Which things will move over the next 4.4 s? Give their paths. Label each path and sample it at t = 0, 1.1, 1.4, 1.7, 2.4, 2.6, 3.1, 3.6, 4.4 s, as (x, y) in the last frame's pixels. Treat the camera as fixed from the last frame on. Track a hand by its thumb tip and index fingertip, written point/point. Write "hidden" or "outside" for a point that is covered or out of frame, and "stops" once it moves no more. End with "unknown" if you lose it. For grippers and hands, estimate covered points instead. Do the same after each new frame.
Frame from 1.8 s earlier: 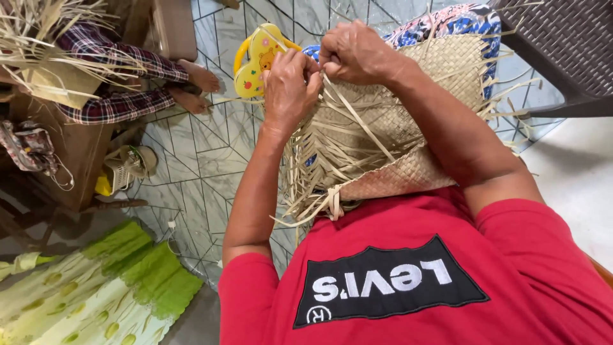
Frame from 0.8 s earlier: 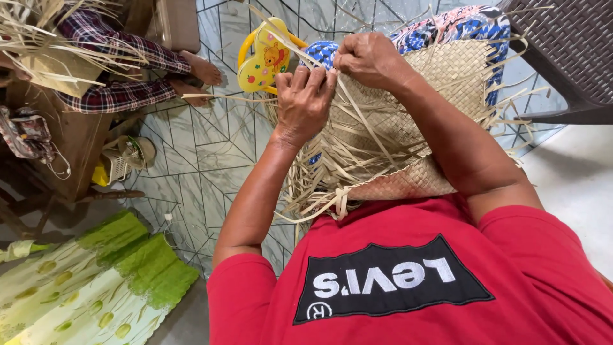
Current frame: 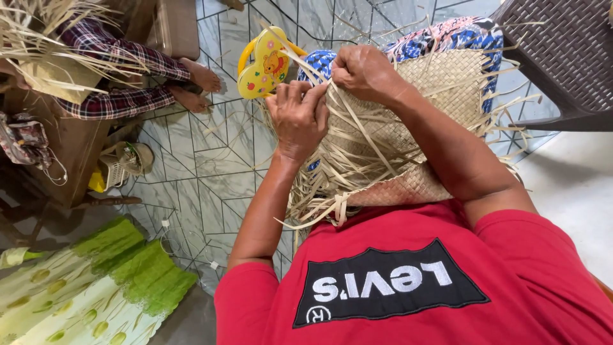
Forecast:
left hand: (323, 95)/(324, 84) (314, 100)/(293, 78) (327, 101)/(316, 96) (320, 98)/(314, 102) (316, 101)/(319, 101) (316, 101)/(320, 98) (330, 91)/(323, 101) (328, 87)/(329, 87) (335, 89)/(335, 80)
right hand: (337, 74)/(342, 81) (340, 71)/(344, 79) (341, 72)/(346, 82) (341, 75)/(347, 83) (320, 91)/(330, 97) (344, 82)/(332, 87) (340, 77)/(346, 79) (338, 84)/(342, 84) (343, 81)/(345, 81)

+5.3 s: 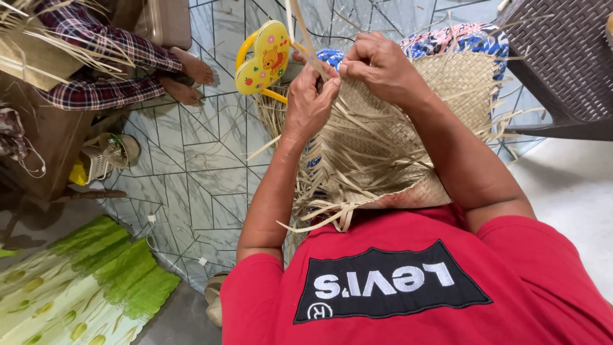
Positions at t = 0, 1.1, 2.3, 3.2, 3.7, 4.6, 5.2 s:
left hand: (334, 82)/(335, 78) (313, 77)/(318, 82) (320, 95)/(323, 90) (326, 89)/(324, 88) (324, 84)/(322, 82) (324, 85)/(326, 85) (329, 81)/(328, 81)
right hand: (339, 69)/(349, 75) (331, 72)/(336, 73) (324, 93)/(345, 93) (333, 73)/(336, 78) (321, 72)/(324, 70) (333, 79)/(338, 87) (358, 75)/(359, 81)

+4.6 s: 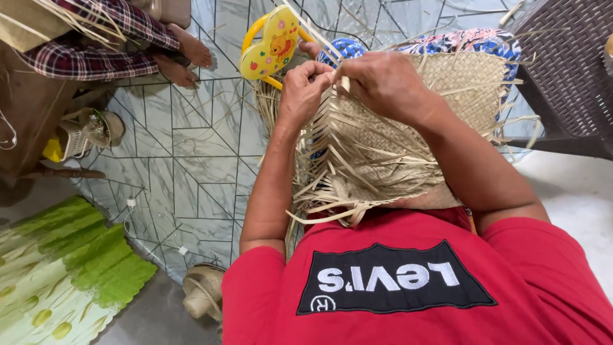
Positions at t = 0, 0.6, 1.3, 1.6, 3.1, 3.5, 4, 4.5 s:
left hand: (330, 78)/(332, 78) (336, 73)/(334, 74) (344, 76)/(337, 74) (335, 78)/(332, 81) (338, 73)/(330, 77) (333, 76)/(328, 80) (332, 69)/(332, 70) (332, 68)/(327, 72)
right hand: (341, 71)/(345, 80) (365, 70)/(365, 77) (336, 57)/(345, 71) (347, 58)/(350, 50) (321, 43)/(331, 46) (342, 81)/(351, 80) (366, 90)/(367, 91) (606, 2)/outside

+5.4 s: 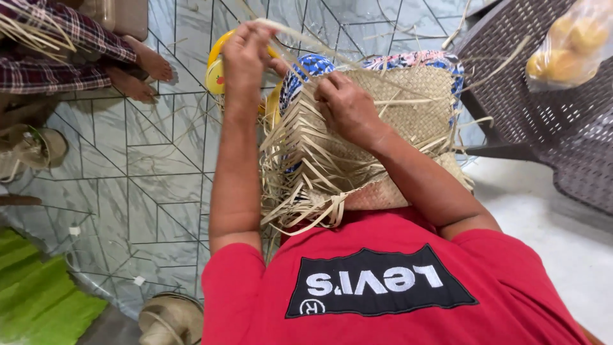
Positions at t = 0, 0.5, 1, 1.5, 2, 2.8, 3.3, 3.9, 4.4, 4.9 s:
partly woven straw bag: (369, 142) (372, 138) (374, 137) (372, 136) (372, 136) (371, 136) (370, 136) (369, 133) stops
left hand: (265, 31)/(272, 31) (270, 84)/(245, 63) (296, 137)/(292, 132) (292, 139)/(286, 139) (293, 141)/(290, 140) (291, 141)/(290, 141) (295, 140)/(293, 138) (294, 129)/(293, 136) (293, 127)/(295, 129) (291, 127)/(294, 130)
right hand: (319, 98)/(323, 97) (345, 90)/(336, 91) (369, 68)/(368, 63) (368, 61)/(367, 65) (368, 61)/(361, 63) (365, 64)/(361, 70) (362, 63)/(359, 72) (368, 61)/(365, 66) (371, 58)/(369, 65) (372, 60)/(374, 65)

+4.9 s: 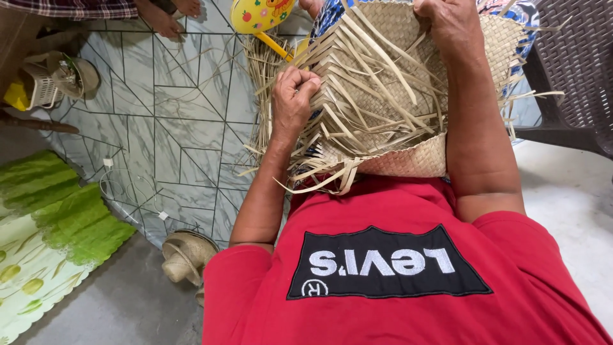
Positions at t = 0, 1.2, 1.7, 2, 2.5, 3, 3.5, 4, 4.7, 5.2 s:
partly woven straw bag: (404, 92) (406, 93) (403, 99) (405, 100) (405, 105) (408, 102) (411, 101) (410, 101) (406, 104) (401, 102)
left hand: (314, 82)/(318, 87) (311, 93)/(317, 87) (322, 90)/(314, 94) (321, 98)/(315, 99) (321, 104)/(317, 106) (324, 100)/(321, 101) (326, 99)/(322, 102) (326, 99)/(320, 100) (319, 103)/(316, 105) (314, 98)/(313, 100)
right hand: (421, 7)/(422, 14) (422, 7)/(422, 15) (406, 20)/(405, 14) (394, 28)/(398, 24) (395, 26)/(402, 33) (398, 30)/(399, 29) (400, 26)/(403, 28) (403, 33)/(403, 23) (409, 24)/(402, 24) (412, 20)/(407, 25)

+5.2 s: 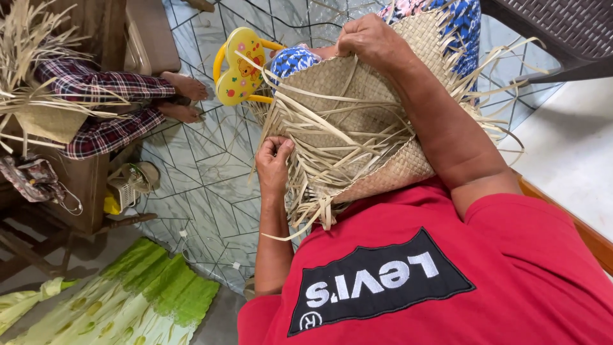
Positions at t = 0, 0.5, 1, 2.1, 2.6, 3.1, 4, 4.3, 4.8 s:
partly woven straw bag: (366, 119) (366, 119) (367, 120) (361, 110) (362, 107) (362, 105) (366, 113) stops
left hand: (289, 144)/(289, 145) (287, 143)/(287, 142) (287, 143)/(288, 142) (288, 140)/(285, 142) (287, 138)/(285, 139) (281, 137)/(285, 134) (286, 143)/(286, 144) (287, 142)/(287, 143) (266, 178)/(259, 159)
right hand: (342, 49)/(339, 55) (340, 51)/(334, 57) (338, 49)/(336, 58) (326, 55)/(326, 47) (327, 51)/(329, 48) (329, 48)/(334, 47) (329, 63)/(325, 57) (334, 67)/(326, 56) (351, 41)/outside

